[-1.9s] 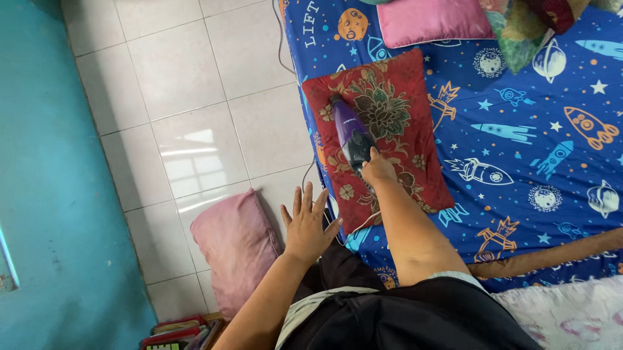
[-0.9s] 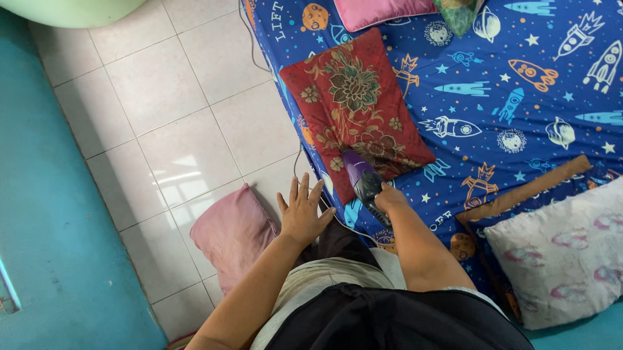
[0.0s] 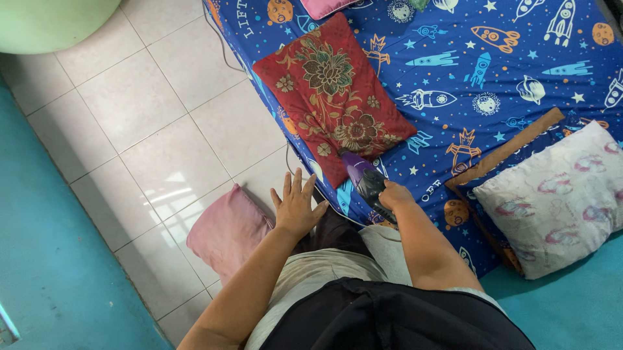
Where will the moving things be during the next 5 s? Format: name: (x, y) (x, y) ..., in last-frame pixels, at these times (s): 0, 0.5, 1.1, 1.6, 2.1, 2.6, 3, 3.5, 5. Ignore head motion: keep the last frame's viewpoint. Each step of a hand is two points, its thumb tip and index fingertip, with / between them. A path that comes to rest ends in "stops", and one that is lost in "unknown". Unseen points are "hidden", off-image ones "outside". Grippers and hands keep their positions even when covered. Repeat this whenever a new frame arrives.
purple and black handheld vacuum: (368, 181) (387, 191) (404, 189) (309, 112) (295, 105) (306, 122) (327, 147) (343, 173) (351, 180)
left hand: (326, 205)/(313, 175) (327, 206)/(314, 175) (324, 199)/(309, 170) (309, 168)/(289, 148) (304, 167)/(281, 150) (309, 174)/(288, 153) (309, 187)/(290, 163) (315, 196)/(296, 170) (322, 214)/(308, 185)
right hand: (383, 194)/(387, 180) (410, 202)/(409, 187) (416, 199)/(423, 191) (329, 131)/(332, 115) (313, 123)/(313, 104) (324, 142)/(327, 124) (344, 166)/(347, 149) (359, 193)/(362, 174) (364, 192)/(365, 182)

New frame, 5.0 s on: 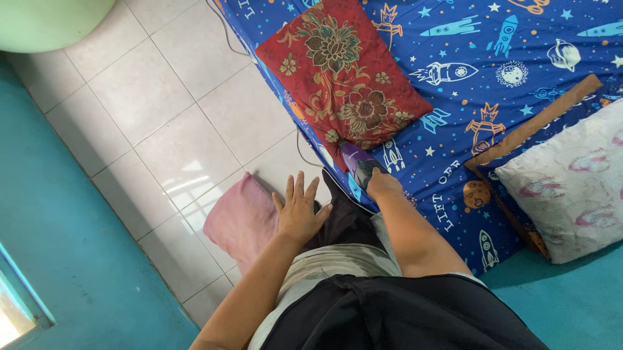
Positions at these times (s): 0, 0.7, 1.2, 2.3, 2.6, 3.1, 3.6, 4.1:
purple and black handheld vacuum: (362, 167) (378, 170) (397, 161) (331, 74) (347, 94) (364, 123) (370, 134) (367, 134)
left hand: (330, 208)/(315, 178) (334, 206)/(320, 175) (334, 191)/(318, 162) (330, 146)/(308, 126) (335, 149)/(314, 128) (335, 167)/(316, 143) (336, 174)/(318, 147) (339, 160)/(322, 135)
right hand: (376, 180)/(377, 168) (397, 184)/(401, 167) (424, 172)/(426, 156) (348, 93)/(352, 76) (365, 113)/(369, 96) (379, 136)/(384, 121) (386, 149)/(392, 134) (383, 151)/(385, 137)

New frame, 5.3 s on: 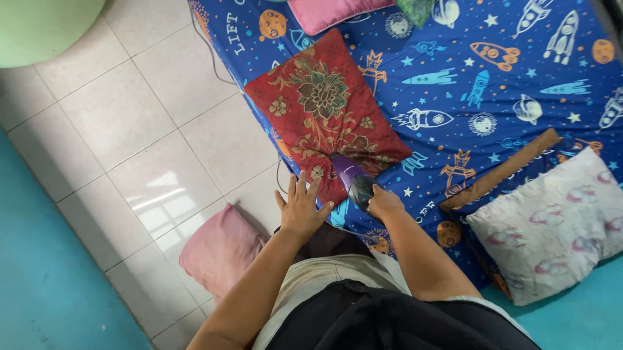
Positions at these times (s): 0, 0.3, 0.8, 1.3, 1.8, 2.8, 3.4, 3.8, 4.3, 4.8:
purple and black handheld vacuum: (356, 182) (362, 190) (354, 179) (353, 176) (360, 191) (359, 180) (368, 197) (376, 203) (405, 219) (383, 179)
left hand: (331, 207)/(317, 177) (332, 215)/(319, 185) (333, 205)/(318, 179) (334, 205)/(320, 179) (332, 211)/(322, 183) (334, 205)/(320, 181) (336, 216)/(328, 189) (334, 226)/(329, 198) (335, 232)/(332, 202) (329, 216)/(320, 189)
right hand: (371, 201)/(375, 185) (378, 210)/(382, 193) (368, 191)/(370, 186) (368, 187)/(369, 181) (375, 212)/(381, 195) (374, 190)/(377, 186) (381, 215)/(387, 201) (388, 225)/(397, 207) (414, 240)/(424, 226) (394, 199)/(403, 184)

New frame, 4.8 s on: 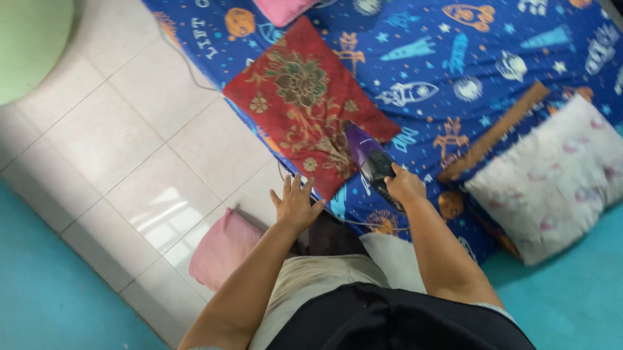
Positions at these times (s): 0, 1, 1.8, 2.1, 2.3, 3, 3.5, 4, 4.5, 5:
purple and black handheld vacuum: (373, 160) (298, 101) (317, 89) (314, 87) (314, 88) (324, 113) (333, 123) (347, 133) (360, 144) (373, 158)
left hand: (323, 204)/(311, 180) (308, 175)/(285, 162) (321, 174)/(299, 158) (316, 176)/(295, 160) (319, 175)/(297, 160) (326, 174)/(306, 156) (325, 177)/(305, 156) (328, 184)/(309, 164) (331, 188)/(315, 166) (331, 197)/(315, 172)
right hand: (387, 178)/(394, 162) (317, 122)/(319, 101) (333, 108)/(336, 91) (331, 105)/(332, 87) (331, 106)/(334, 90) (341, 137)/(346, 119) (349, 145)/(354, 127) (364, 152)/(369, 135) (377, 163)/(382, 147) (390, 176)/(397, 161)

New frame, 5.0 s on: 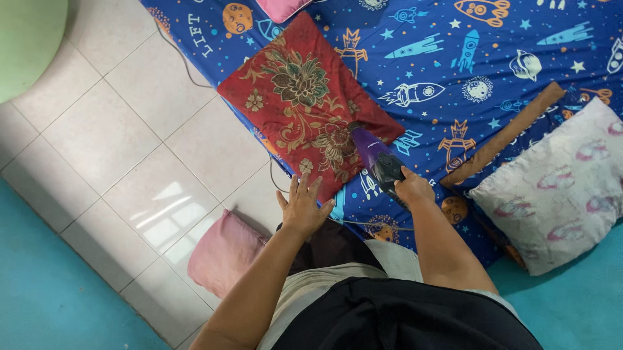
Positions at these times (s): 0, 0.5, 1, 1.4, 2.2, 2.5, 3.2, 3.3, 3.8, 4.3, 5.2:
purple and black handheld vacuum: (380, 161) (412, 185) (436, 201) (404, 144) (333, 72) (337, 75) (357, 103) (358, 105) (373, 122) (390, 140) (414, 159)
left hand: (334, 205)/(319, 178) (350, 213)/(337, 185) (359, 217)/(349, 188) (354, 203)/(339, 174) (331, 175)/(310, 153) (331, 176)/(310, 153) (326, 179)/(304, 156) (326, 180)/(304, 157) (330, 184)/(310, 160) (344, 188)/(326, 162) (351, 194)/(335, 168)
right hand: (396, 182)/(404, 165) (422, 204)/(431, 190) (440, 222)/(451, 211) (412, 172)/(424, 159) (348, 93)/(355, 76) (354, 98)/(361, 80) (371, 122)/(378, 106) (374, 126)/(381, 109) (387, 140)/(394, 125) (403, 158)/(411, 143) (426, 178)/(435, 163)

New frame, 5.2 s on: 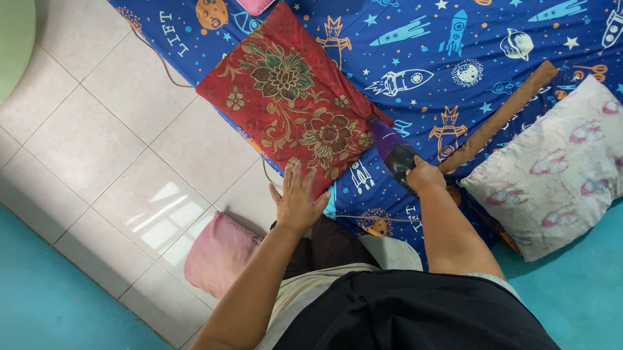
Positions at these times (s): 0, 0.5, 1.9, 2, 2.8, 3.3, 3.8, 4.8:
purple and black handheld vacuum: (395, 154) (422, 154) (355, 110) (371, 106) (368, 96) stops
left hand: (329, 196)/(312, 170) (325, 201)/(309, 175) (296, 190)/(279, 175) (296, 183)/(280, 168) (295, 137)/(286, 117) (282, 108)/(270, 89) (278, 115)/(270, 100) (266, 111)/(251, 91)
right hand: (409, 172)/(417, 155) (426, 173)/(436, 175) (365, 144)/(383, 147) (381, 138)/(397, 140) (332, 108)/(348, 92) (287, 104)/(291, 87) (292, 120)/(300, 105) (301, 93)/(311, 78)

